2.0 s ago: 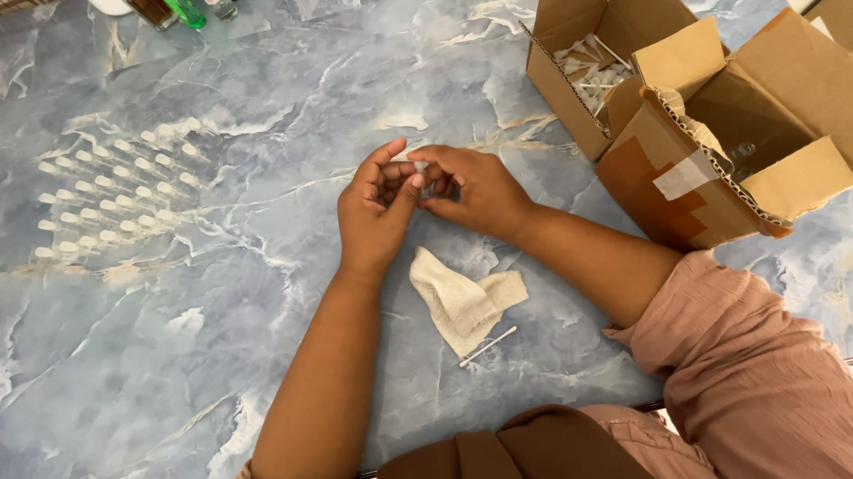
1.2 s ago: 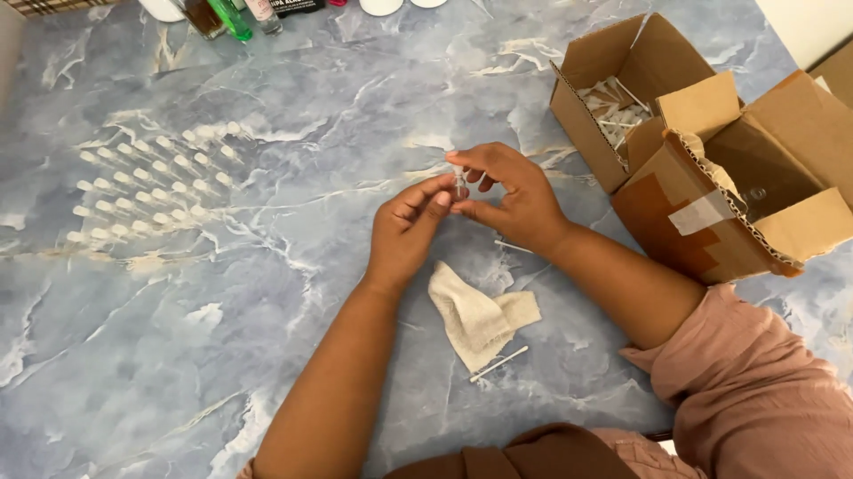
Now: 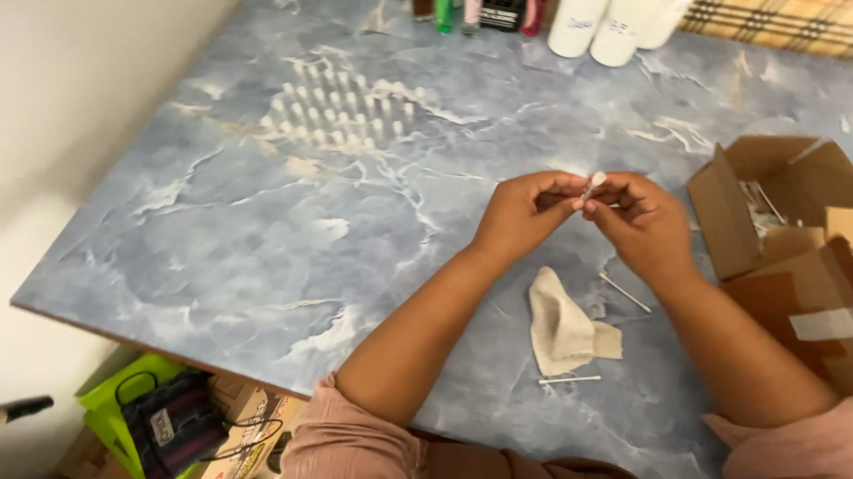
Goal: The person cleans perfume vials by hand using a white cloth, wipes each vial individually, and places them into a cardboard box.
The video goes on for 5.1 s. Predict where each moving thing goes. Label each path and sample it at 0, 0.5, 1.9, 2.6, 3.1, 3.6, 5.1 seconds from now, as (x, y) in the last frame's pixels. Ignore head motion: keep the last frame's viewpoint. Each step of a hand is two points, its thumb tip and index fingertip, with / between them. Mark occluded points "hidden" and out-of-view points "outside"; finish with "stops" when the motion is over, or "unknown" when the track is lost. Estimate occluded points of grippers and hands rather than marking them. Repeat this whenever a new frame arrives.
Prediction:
clear vial with white cap: (590, 189) (429, 145) (390, 152) stops
left hand: (583, 202)/(585, 181) (424, 158)/(424, 134) (394, 199)/(384, 186) (485, 227)/(494, 204) (592, 246)/(599, 226) (595, 256)/(607, 241) (597, 257)/(608, 242)
right hand: (590, 204)/(598, 178) (435, 153)/(438, 133) (403, 163)/(405, 152) (578, 219)/(575, 207) (602, 255)/(604, 243) (607, 256)/(607, 249) (609, 257)/(605, 250)

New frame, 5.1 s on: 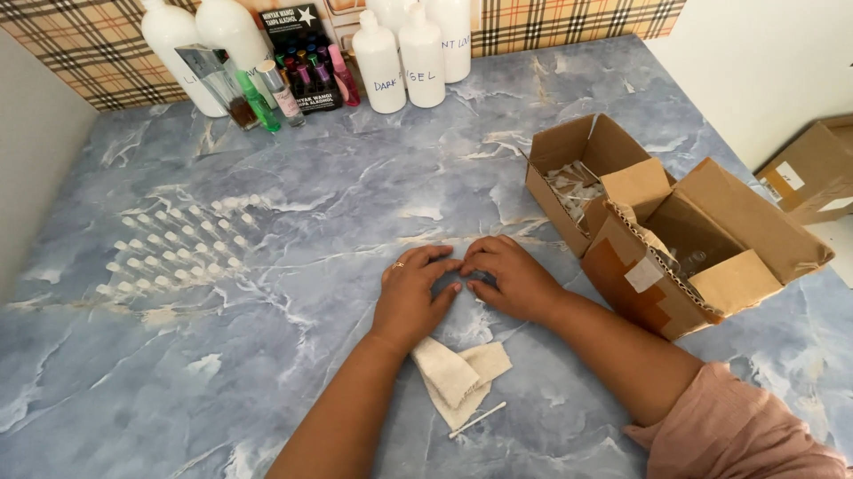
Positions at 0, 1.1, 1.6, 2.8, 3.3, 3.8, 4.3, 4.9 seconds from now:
left hand: (457, 287)/(463, 268) (458, 288)/(462, 267) (474, 280)/(477, 258) (633, 229)/(627, 227) (628, 253)/(621, 239) (632, 247)/(627, 244) (661, 212)/(672, 204) (469, 248)/(470, 219)
right hand: (469, 282)/(464, 276) (469, 284)/(467, 276) (478, 286)/(474, 272) (662, 256)/(667, 274) (662, 260)/(660, 280) (667, 256)/(665, 280) (687, 204)/(688, 213) (477, 264)/(480, 266)

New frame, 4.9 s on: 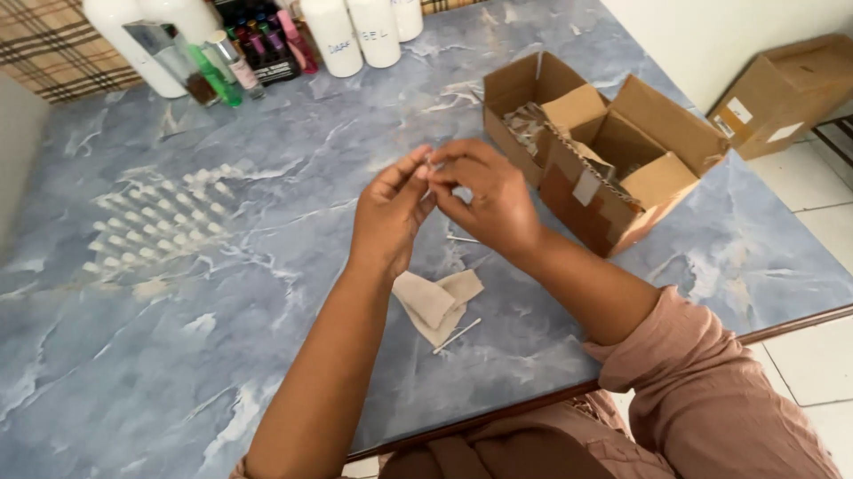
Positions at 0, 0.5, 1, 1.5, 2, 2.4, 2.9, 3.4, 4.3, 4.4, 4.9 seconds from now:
clear uncapped vial: (431, 169) (412, 211) (397, 207) (390, 202) (399, 203) (404, 207) (407, 205) (405, 206) hidden hidden hidden
white cloth: (435, 302) (435, 302) (435, 302) (427, 287) (447, 227) (442, 231) (442, 231) (437, 227) stops
left hand: (427, 170)/(427, 147) (411, 212)/(407, 196) (394, 207)/(392, 191) (390, 204)/(386, 188) (404, 207)/(396, 189) (413, 208)/(403, 190) (413, 210)/(402, 194) (413, 211)/(401, 199) (402, 205)/(399, 195) (405, 205)/(400, 197) (415, 209)/(405, 209)
right hand: (433, 179)/(435, 179) (417, 222)/(412, 218) (410, 248)/(404, 241) (407, 263)/(405, 252) (430, 201)/(430, 190) (415, 218)/(415, 201) (419, 214)/(417, 199) (414, 220)/(412, 197) (421, 205)/(410, 200) (419, 210)/(412, 198) (418, 214)/(415, 199)

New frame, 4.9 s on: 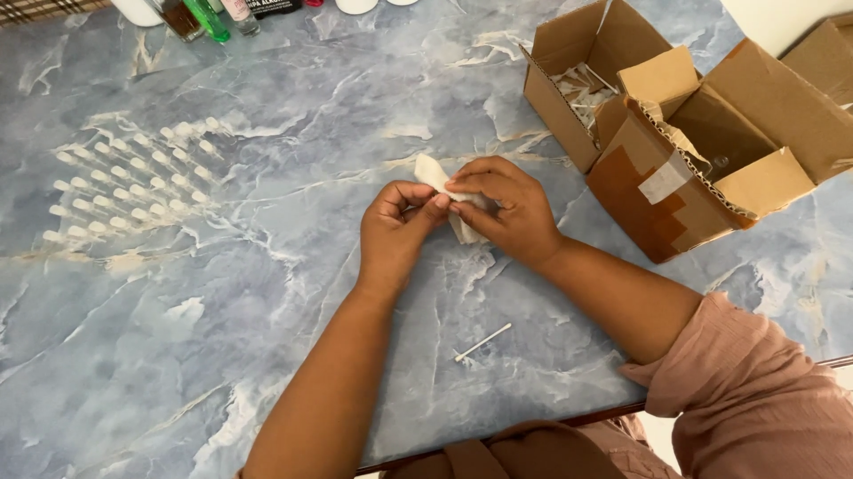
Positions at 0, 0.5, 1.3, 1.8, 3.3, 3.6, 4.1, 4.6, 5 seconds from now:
white cloth: (452, 198) (453, 201) (448, 208) (447, 213) (448, 223) (448, 228) (447, 220) (450, 224) (449, 232)
left hand: (445, 196)/(432, 193) (434, 193)/(425, 186) (442, 198)/(437, 187) (444, 199)/(440, 184) (438, 196)/(440, 182) (439, 200)/(445, 182) (435, 193)/(435, 177) (429, 189)/(431, 172) (414, 186)/(414, 165)
right hand: (449, 203)/(448, 185) (465, 191)/(463, 163) (454, 202)/(455, 172) (453, 208)/(453, 182) (452, 196)/(453, 179) (449, 200)/(452, 180) (453, 189)/(455, 175) (455, 200)/(458, 181) (451, 211)/(451, 194)

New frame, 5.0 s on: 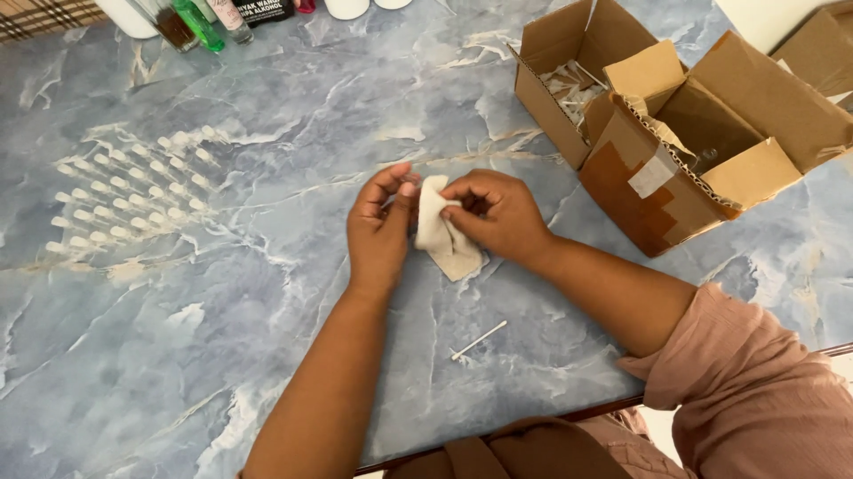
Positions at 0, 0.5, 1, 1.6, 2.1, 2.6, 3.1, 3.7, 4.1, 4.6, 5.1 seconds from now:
clear uncapped vial: (411, 188) (400, 177) (415, 184) (428, 194) (419, 193) (421, 205) (426, 205) (422, 216) stops
white cloth: (443, 230) (422, 279) (436, 299) stops
white cotton swab: hidden (492, 211) (492, 211) (477, 201) (450, 186) (443, 199) (448, 202) (447, 214) stops
left hand: (406, 186)/(405, 165) (400, 184)/(394, 160) (424, 195)/(408, 161) (442, 205)/(433, 175) (429, 203)/(426, 180) (440, 209)/(441, 189) (440, 213)/(439, 192) (439, 218)/(441, 201) stops
right hand: (443, 210)/(442, 193) (431, 273)/(422, 269) (460, 211)/(455, 205) (492, 215)/(499, 207) (463, 180)/(470, 185) (456, 195)/(460, 198) (462, 193)/(459, 190) (462, 201)/(466, 205) (461, 202)/(468, 201) (465, 208)/(472, 208) (466, 205)/(462, 202)

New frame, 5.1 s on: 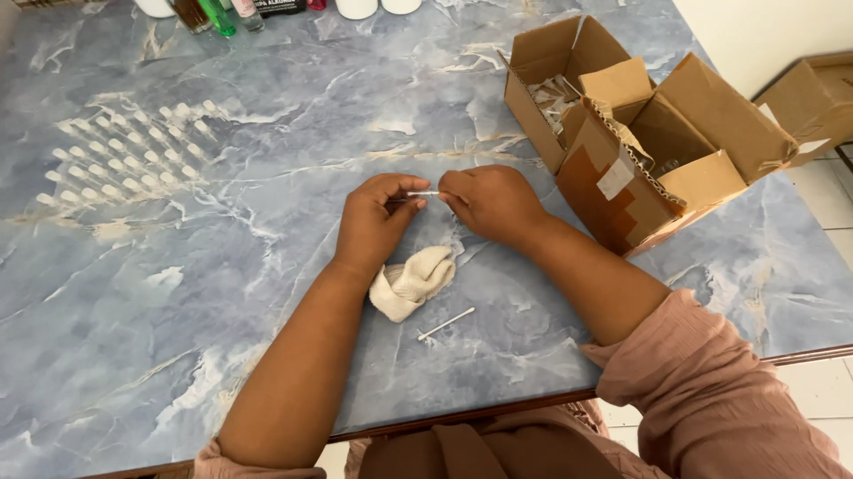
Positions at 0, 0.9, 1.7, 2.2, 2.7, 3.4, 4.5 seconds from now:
clear uncapped vial: (405, 197) (408, 200) (406, 198) (400, 180) (397, 172) (417, 186) (420, 191)
white cotton swab: (426, 193) (428, 196) (428, 195) (434, 177) (450, 174) (435, 240) (435, 240)
left hand: (422, 202)/(426, 185) (426, 205)/(430, 188) (423, 202)/(427, 181) (409, 187)/(412, 163) (402, 181)/(398, 159) (422, 194)/(418, 170) (421, 198)/(418, 171)
right hand: (448, 193)/(445, 191) (448, 192)/(449, 192) (450, 190)/(445, 191) (449, 179)/(452, 182) (463, 178)/(462, 177) (436, 204)/(428, 186) (437, 213)/(430, 188)

